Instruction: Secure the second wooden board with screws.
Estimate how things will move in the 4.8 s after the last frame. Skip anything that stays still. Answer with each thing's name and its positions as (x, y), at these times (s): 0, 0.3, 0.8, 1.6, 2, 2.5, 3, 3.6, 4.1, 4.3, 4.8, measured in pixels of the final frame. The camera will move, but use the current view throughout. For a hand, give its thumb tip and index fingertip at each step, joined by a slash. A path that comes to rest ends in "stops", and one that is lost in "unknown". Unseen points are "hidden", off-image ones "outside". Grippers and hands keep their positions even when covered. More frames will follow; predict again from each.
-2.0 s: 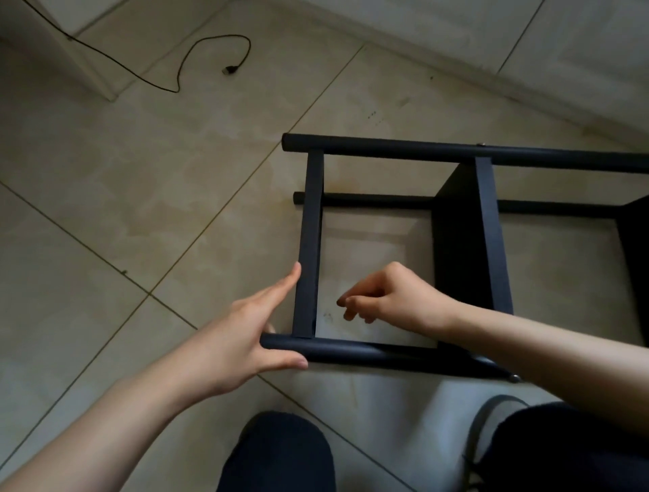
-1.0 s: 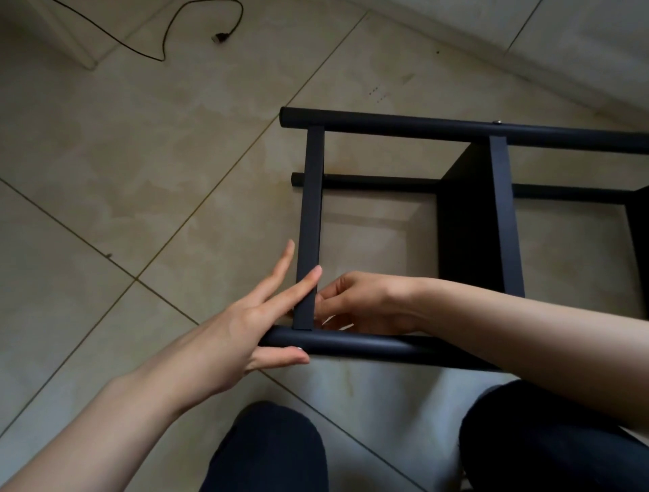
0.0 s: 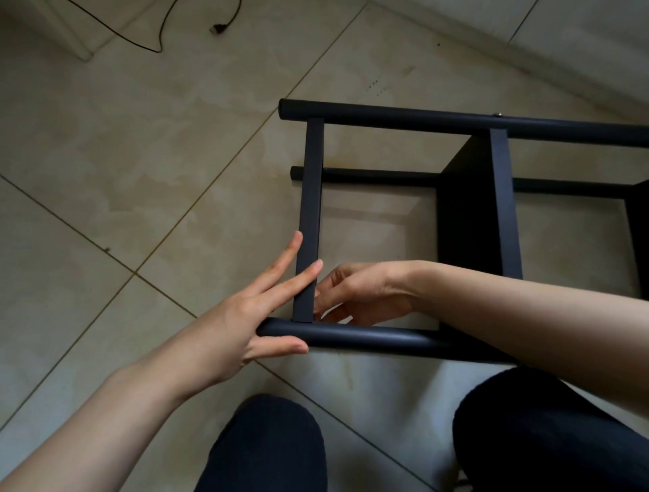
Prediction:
right hand: (308, 314)/(305, 322) (305, 317)/(305, 327) (308, 313)/(306, 322) (305, 312)/(301, 323) (303, 311)/(298, 317) (301, 312)/(300, 320) (306, 311)/(303, 320) (302, 313)/(303, 318) (307, 312)/(303, 317) (302, 310)/(307, 321) (307, 307)/(299, 310)

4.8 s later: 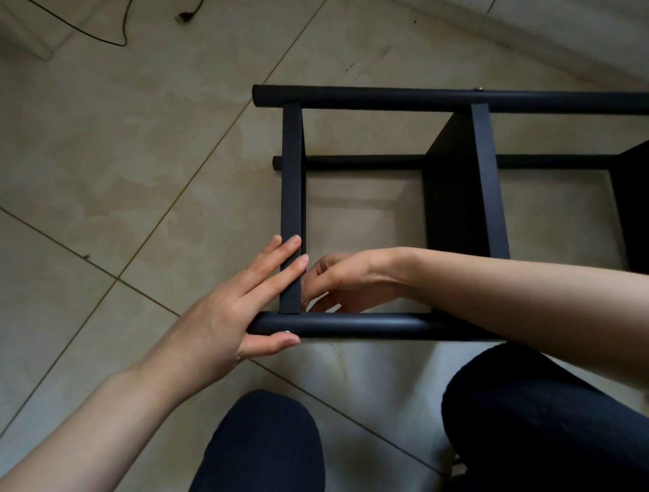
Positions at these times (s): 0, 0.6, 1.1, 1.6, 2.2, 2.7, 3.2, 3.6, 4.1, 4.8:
black three-tier shelf rack: (463, 208) (463, 208) (462, 207) (462, 208) (464, 207) (470, 235) (477, 220) (474, 219) (505, 172) hidden
left hand: (300, 337)/(302, 253) (300, 337)/(302, 251) (301, 336)/(304, 253) (301, 336)/(303, 255) (302, 338)/(304, 254) (300, 341)/(289, 267) (295, 307)/(273, 280) (305, 287)/(295, 284) (275, 238)/(256, 200) unknown
right hand: (294, 301)/(286, 304) (296, 305)/(296, 313) (300, 301)/(289, 307) (299, 304)/(299, 312) (292, 304)/(296, 315) (348, 181)/(342, 190) (369, 93)/(366, 71) (358, 92)/(356, 89) outside unknown

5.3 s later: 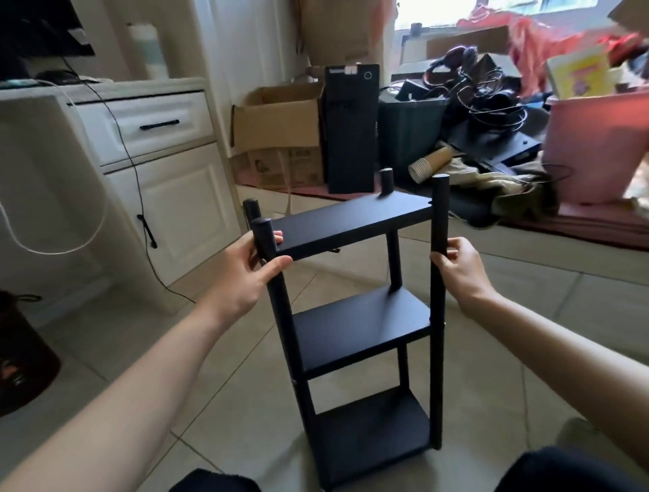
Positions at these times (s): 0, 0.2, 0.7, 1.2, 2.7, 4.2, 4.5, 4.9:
black three-tier shelf rack: (360, 327) (378, 339) (395, 358) (413, 369) (415, 347) (424, 346) (420, 339) (428, 341)
left hand: (288, 260)/(283, 240) (305, 265)/(306, 241) (310, 281)/(311, 258) (369, 316)/(371, 244) (478, 269)/(489, 283) (488, 270)/(502, 282) (481, 268)/(495, 279) (485, 275)/(495, 289)
right hand: (434, 251)/(438, 245) (465, 276)/(470, 270) (488, 330)/(499, 324) (513, 329)/(514, 310) (527, 264)/(519, 258) (516, 270)/(517, 258) (541, 282)/(537, 265) (531, 281)/(547, 256)

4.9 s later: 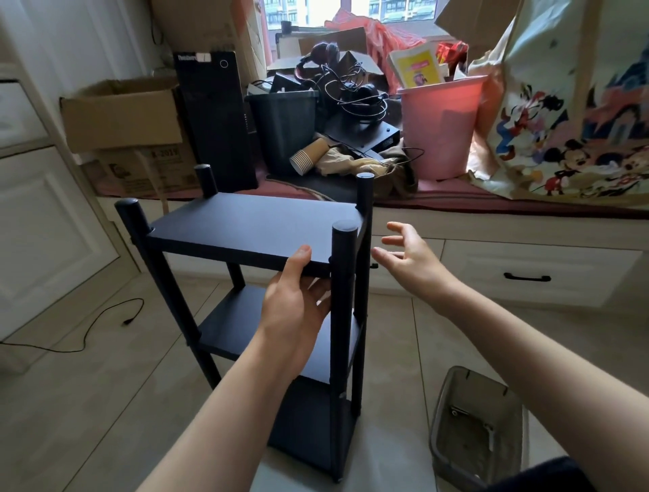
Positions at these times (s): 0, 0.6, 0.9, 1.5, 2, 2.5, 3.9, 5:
black three-tier shelf rack: (266, 330) (297, 337) (293, 335) (285, 335) (271, 338) (271, 337) (273, 333) (291, 339)
left hand: (313, 247)/(329, 260) (253, 242)/(262, 261) (243, 238)/(240, 251) (229, 288)/(236, 322) (310, 254)/(324, 259) (305, 256)/(323, 259) (306, 262)/(323, 264) (321, 271)/(328, 266)
right hand: (372, 248)/(387, 223) (357, 261)/(359, 246) (346, 281)/(354, 267) (325, 281)/(342, 275) (330, 248)/(323, 231) (328, 248)/(326, 235) (389, 281)/(385, 283) outside

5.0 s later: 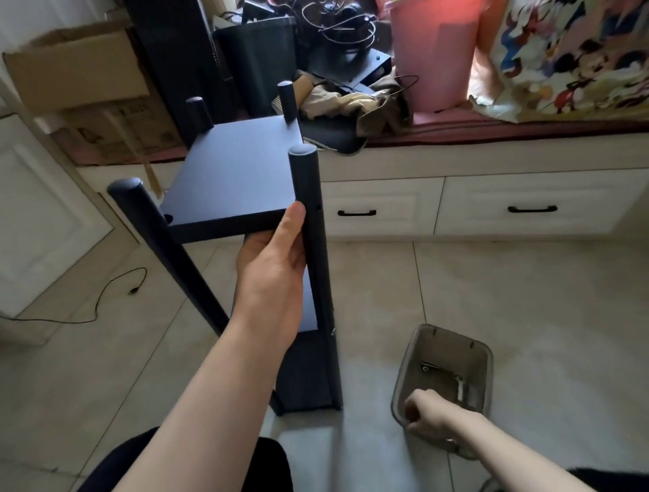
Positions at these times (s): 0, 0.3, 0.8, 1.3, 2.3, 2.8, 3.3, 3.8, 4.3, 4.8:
black three-tier shelf rack: (276, 284) (277, 288) (303, 275) (312, 261) (271, 289) (273, 281) (271, 283) (267, 287) stops
silver screw: hidden hidden hidden hidden (345, 333) (337, 210) (340, 217) (338, 219) (328, 216) (330, 214)
left hand: (299, 208)/(310, 205) (301, 211)/(307, 208) (299, 213)/(323, 213) (300, 212)/(324, 214) (294, 211)/(311, 210) (289, 208)/(311, 208) stops
right hand: (409, 427)/(410, 420) (396, 431)/(397, 428) (410, 388)/(411, 378) (397, 368)/(404, 369) (364, 332)/(360, 327) (349, 231)/(349, 218) (352, 238)/(351, 223) (348, 242)/(347, 226) (332, 226)/(328, 214) (328, 225)/(336, 217)

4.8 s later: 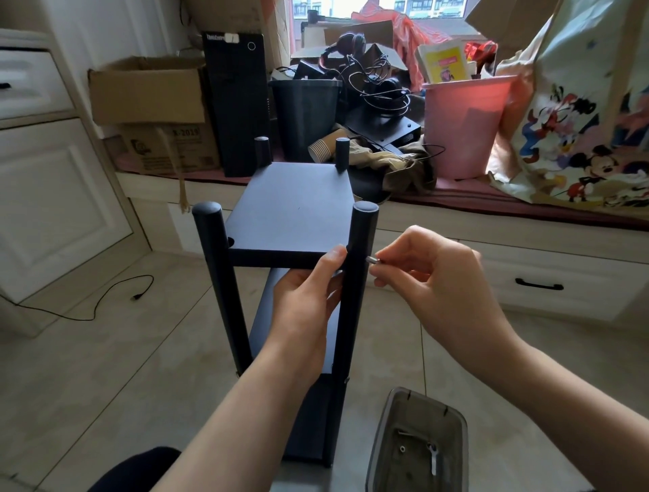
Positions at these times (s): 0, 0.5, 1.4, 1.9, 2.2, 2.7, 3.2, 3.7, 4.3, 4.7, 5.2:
black three-tier shelf rack: (299, 318) (300, 318) (299, 317) (300, 317) (299, 318) (298, 319) (298, 319) (300, 319) (303, 319) (320, 313) (320, 314)
left hand: (339, 246)/(351, 247) (336, 245)/(351, 245) (340, 240)/(352, 244) (338, 243)/(350, 241) (337, 246)/(353, 244) (338, 247)/(354, 253) (336, 247)/(348, 248) (337, 247)/(348, 248) (334, 246)/(353, 248) (331, 248)/(348, 248) (366, 272)/(348, 255)
right hand: (369, 270)/(378, 264) (370, 270)/(379, 267) (366, 270)/(375, 267) (368, 264)/(377, 264) (363, 264)/(374, 261) (366, 267)/(371, 260) (365, 262)/(371, 262) (364, 263)/(373, 254) (366, 263)/(349, 233) (356, 268)/(348, 235) (366, 256)/(354, 235)

